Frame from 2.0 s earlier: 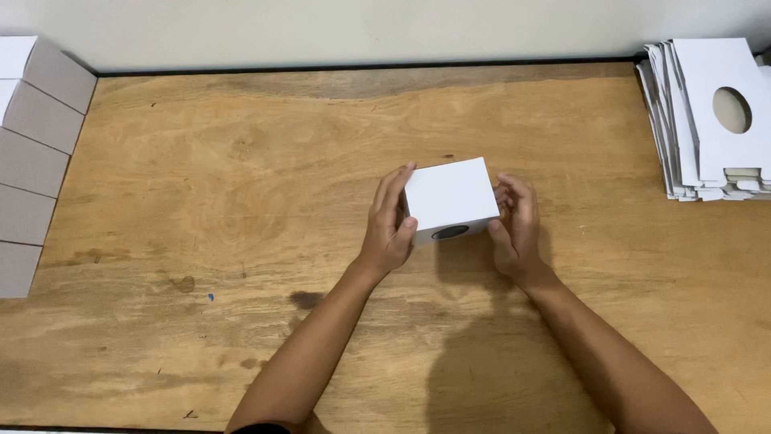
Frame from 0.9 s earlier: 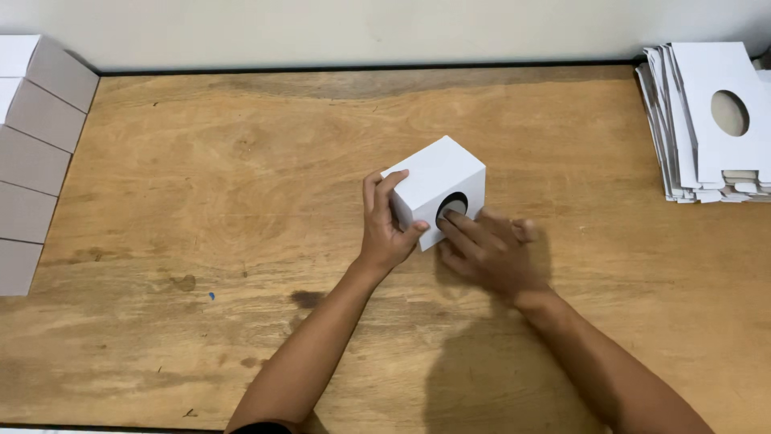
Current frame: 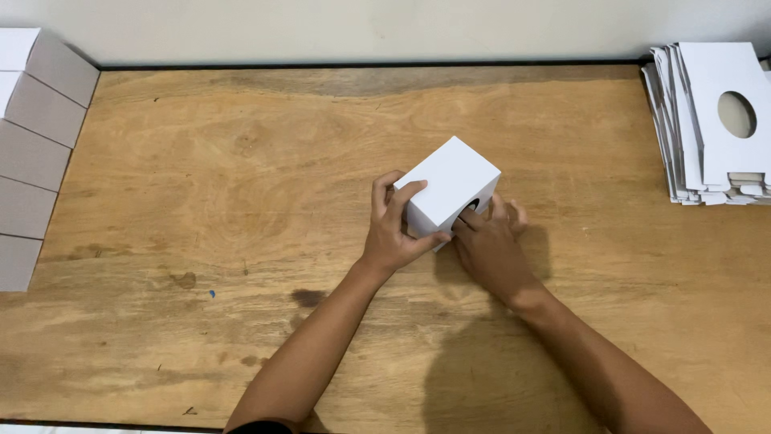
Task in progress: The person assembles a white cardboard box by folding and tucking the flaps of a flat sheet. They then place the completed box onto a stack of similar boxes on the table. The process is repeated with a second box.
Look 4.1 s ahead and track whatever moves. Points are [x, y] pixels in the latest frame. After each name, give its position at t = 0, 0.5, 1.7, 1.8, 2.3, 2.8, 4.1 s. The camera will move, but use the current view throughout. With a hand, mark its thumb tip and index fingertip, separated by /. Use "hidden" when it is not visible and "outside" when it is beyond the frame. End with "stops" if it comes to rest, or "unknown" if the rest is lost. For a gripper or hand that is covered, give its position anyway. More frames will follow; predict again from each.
white cardboard box with oval window: [447, 190] [446, 191] [448, 191] [443, 190] [430, 188] [442, 196] [446, 196]
left hand: [453, 241]/[422, 182] [452, 241]/[424, 184] [451, 238]/[423, 182] [445, 232]/[419, 179] [405, 210]/[392, 164] [438, 239]/[417, 181] [444, 243]/[422, 186]
right hand: [457, 233]/[452, 228] [460, 233]/[453, 228] [459, 235]/[455, 230] [458, 231]/[448, 221] [457, 232]/[452, 215] [452, 249]/[451, 219] [452, 249]/[457, 220]

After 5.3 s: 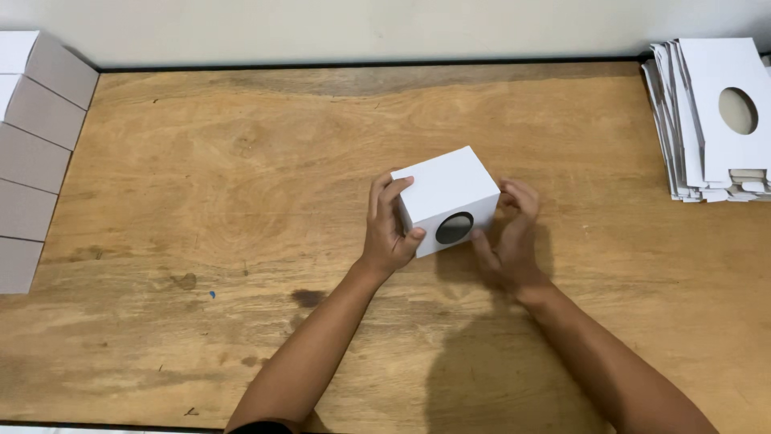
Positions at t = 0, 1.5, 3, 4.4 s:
white cardboard box with oval window: [447, 200] [459, 202] [295, 327] outside
left hand: [424, 234]/[409, 180] [424, 211]/[410, 159] [287, 267]/[302, 207] outside
right hand: [473, 227]/[508, 185] [487, 219]/[501, 163] [385, 285]/[404, 216] outside

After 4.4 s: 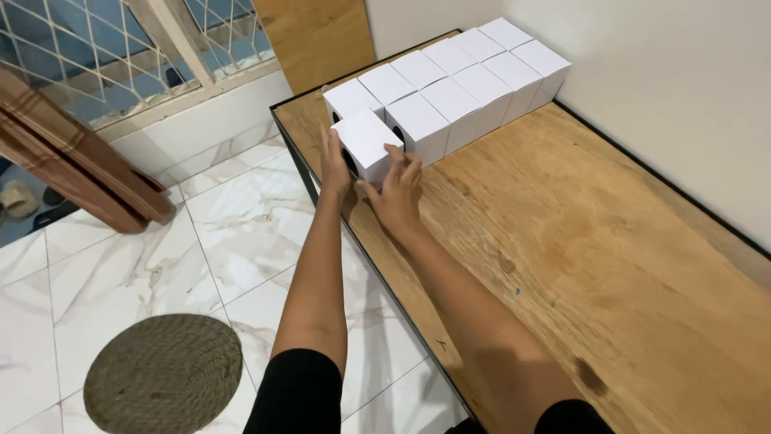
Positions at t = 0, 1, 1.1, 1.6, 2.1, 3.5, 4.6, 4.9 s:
white cardboard box with oval window: [367, 147] [376, 136] [377, 137] [381, 135] [376, 138] [456, 190] stops
left hand: [330, 125]/[321, 123] [353, 116]/[332, 106] [353, 115]/[330, 104] [350, 114]/[331, 107] [346, 112]/[330, 104] outside outside outside
right hand: [361, 184]/[387, 146] [370, 179]/[390, 145] [372, 178]/[392, 145] [371, 180]/[387, 148] [371, 182]/[383, 148] outside outside outside

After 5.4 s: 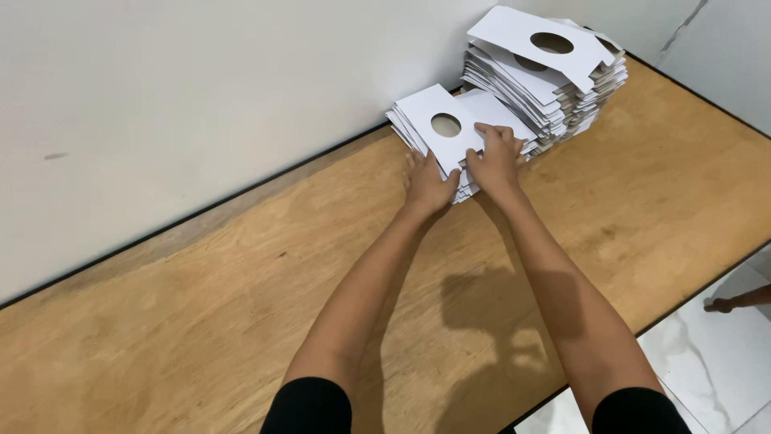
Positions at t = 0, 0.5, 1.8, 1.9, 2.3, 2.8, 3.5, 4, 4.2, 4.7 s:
white cardboard box blank with open flaps: [461, 124] [425, 116] [254, 246] [258, 246] [274, 235] [272, 242] [260, 263] [241, 261] [239, 262] [252, 258]
left hand: [461, 169]/[428, 147] [435, 170]/[394, 135] [266, 304]/[232, 261] [268, 307]/[239, 264] [284, 311]/[270, 265] [295, 308]/[264, 269] [306, 304]/[258, 279] [272, 295]/[244, 290] [271, 297]/[248, 291] [252, 305]/[249, 283]
right hand: [471, 153]/[478, 128] [447, 156]/[436, 132] [302, 272]/[308, 247] [313, 262]/[307, 240] [341, 241]/[347, 210] [338, 239]/[337, 227] [330, 248]/[330, 230] [326, 254]/[342, 218] [309, 286]/[327, 232] [320, 264]/[314, 272]

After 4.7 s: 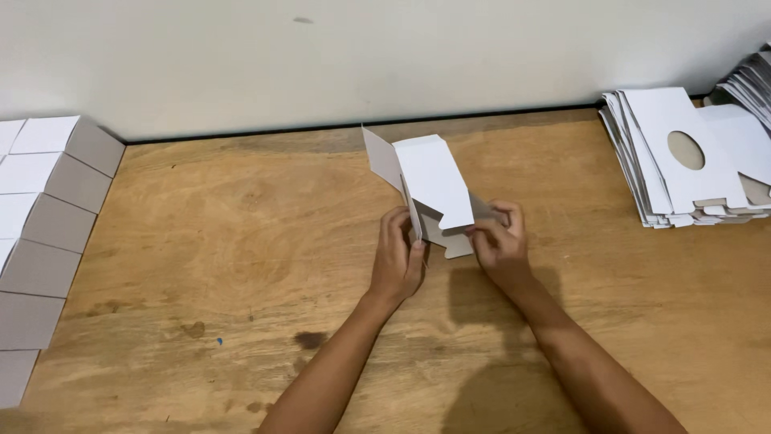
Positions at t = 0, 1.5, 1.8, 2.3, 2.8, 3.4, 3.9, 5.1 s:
white cardboard box blank with open flaps: [429, 193] [426, 198] [437, 195] [400, 196] [444, 223] [467, 236] [448, 235] [461, 227]
left hand: [419, 238]/[413, 214] [433, 238]/[408, 220] [423, 250]/[421, 217] [430, 246]/[386, 212] [421, 237]/[414, 228] [458, 280]/[445, 236] [436, 249]/[414, 215] [401, 238]/[411, 214]
right hand: [476, 226]/[471, 231] [446, 244]/[480, 212] [472, 228]/[479, 216] [483, 226]/[451, 231] [504, 228]/[514, 200] [486, 225]/[496, 206] [471, 235]/[486, 213] [493, 244]/[507, 204]

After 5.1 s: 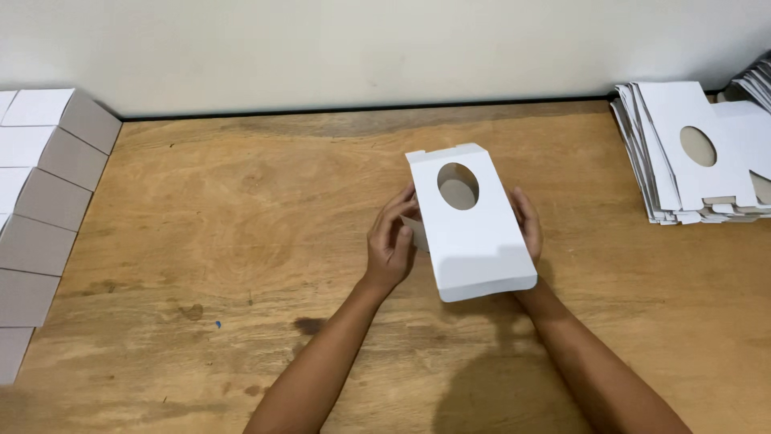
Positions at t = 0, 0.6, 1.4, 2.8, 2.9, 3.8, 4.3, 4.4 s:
white cardboard box blank with open flaps: [467, 217] [446, 217] [441, 206] [436, 197] [439, 198] [454, 204] [463, 206] [464, 206]
left hand: [406, 226]/[417, 202] [410, 225]/[399, 189] [419, 231]/[387, 187] [435, 228]/[443, 206] [437, 227]/[395, 194] [441, 234]/[402, 196] [409, 232]/[426, 203] [418, 229]/[425, 203]
right hand: [499, 235]/[514, 195] [495, 228]/[507, 213] [468, 230]/[490, 207] [471, 230]/[477, 217] [472, 227]/[482, 212] [485, 225]/[497, 196] [484, 225]/[512, 195] [481, 226]/[503, 202]

